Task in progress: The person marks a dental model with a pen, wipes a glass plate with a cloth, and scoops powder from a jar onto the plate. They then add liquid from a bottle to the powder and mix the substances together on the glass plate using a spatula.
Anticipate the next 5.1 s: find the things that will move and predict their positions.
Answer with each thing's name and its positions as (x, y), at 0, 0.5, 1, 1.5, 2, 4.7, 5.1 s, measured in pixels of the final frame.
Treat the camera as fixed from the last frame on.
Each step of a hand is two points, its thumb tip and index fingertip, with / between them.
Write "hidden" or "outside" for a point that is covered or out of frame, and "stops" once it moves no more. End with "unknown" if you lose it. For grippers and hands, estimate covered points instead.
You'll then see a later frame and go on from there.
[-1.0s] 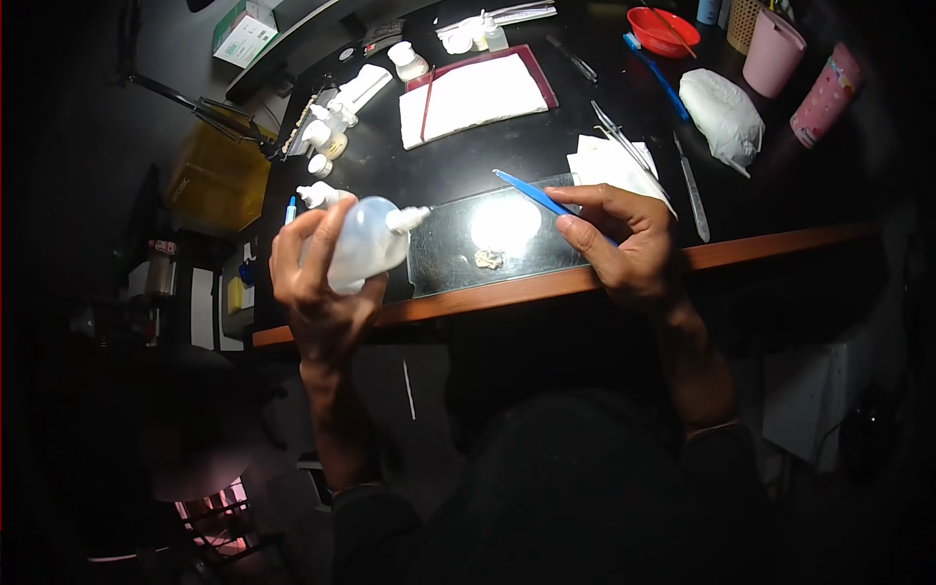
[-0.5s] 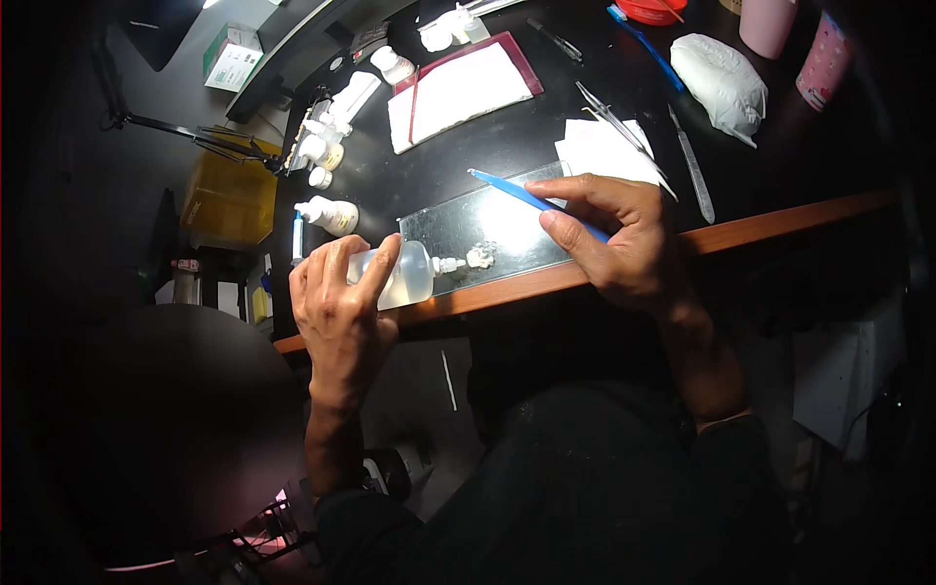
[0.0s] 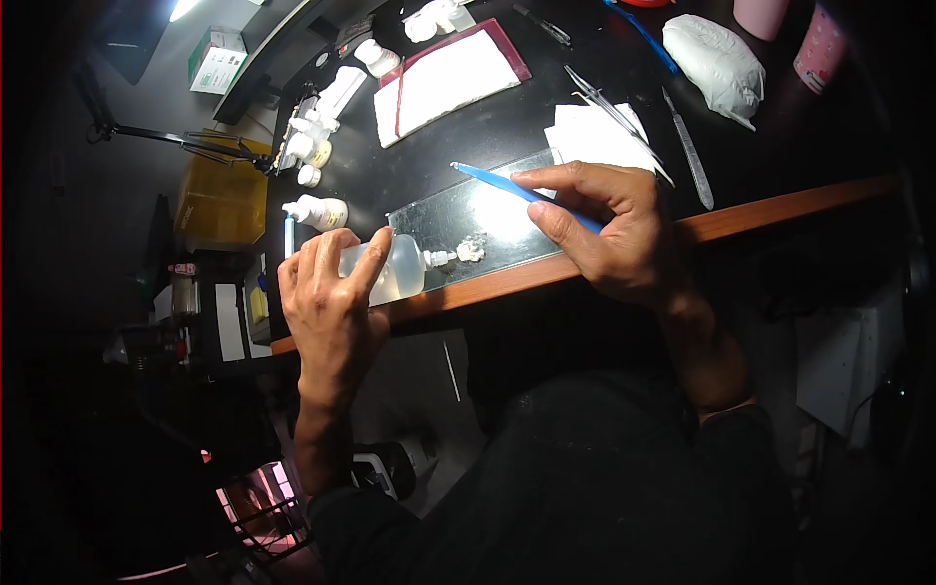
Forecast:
large translucent plastic bottle: (385, 268) (377, 263) (303, 204) (343, 168) stops
blue plastic spatula: (525, 195) (526, 194) (528, 205) (520, 233) (504, 269) (496, 268) (504, 264)
left hand: (375, 291)/(385, 231) (371, 288)/(374, 227) (331, 200)/(287, 175) (380, 168)/(324, 151) (407, 258)/(391, 228) (410, 257)/(397, 233) (410, 257)/(397, 233)
right hand: (536, 208)/(518, 185) (536, 209)/(519, 184) (529, 228)/(515, 195) (523, 241)/(507, 219) (527, 289)/(506, 257) (519, 286)/(484, 261) (525, 283)/(496, 256)

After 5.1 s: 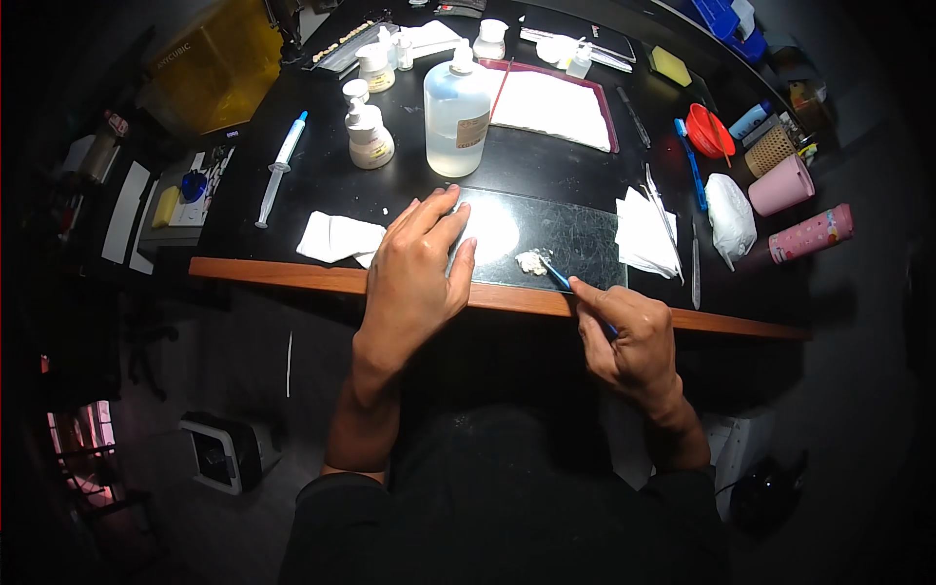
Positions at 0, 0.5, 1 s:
right hand: (582, 312)/(573, 280) (575, 305)/(565, 273) (583, 286)/(576, 277)

